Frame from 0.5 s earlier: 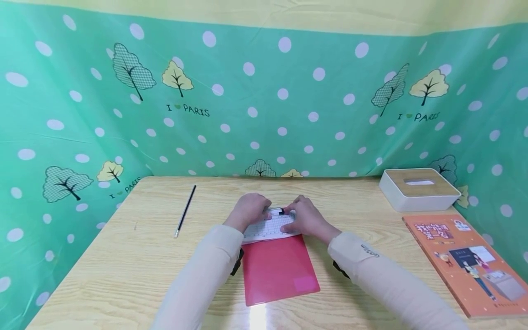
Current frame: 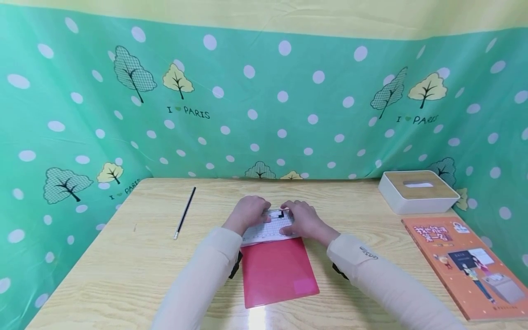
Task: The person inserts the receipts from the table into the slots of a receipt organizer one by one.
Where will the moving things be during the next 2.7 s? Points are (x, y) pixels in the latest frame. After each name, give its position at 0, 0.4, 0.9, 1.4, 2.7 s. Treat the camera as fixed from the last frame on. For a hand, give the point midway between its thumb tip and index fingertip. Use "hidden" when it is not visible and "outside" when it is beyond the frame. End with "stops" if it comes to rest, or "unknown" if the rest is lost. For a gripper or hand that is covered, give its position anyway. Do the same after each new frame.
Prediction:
red clipboard: (277, 258) (277, 260) (279, 260) (278, 261) (294, 241)
white paper receipts: (270, 228) (270, 230) (270, 229) (274, 230) (291, 215)
left hand: (264, 220) (264, 220) (260, 228) (254, 236) (272, 218)
right hand: (278, 223) (277, 223) (277, 228) (291, 247) (306, 234)

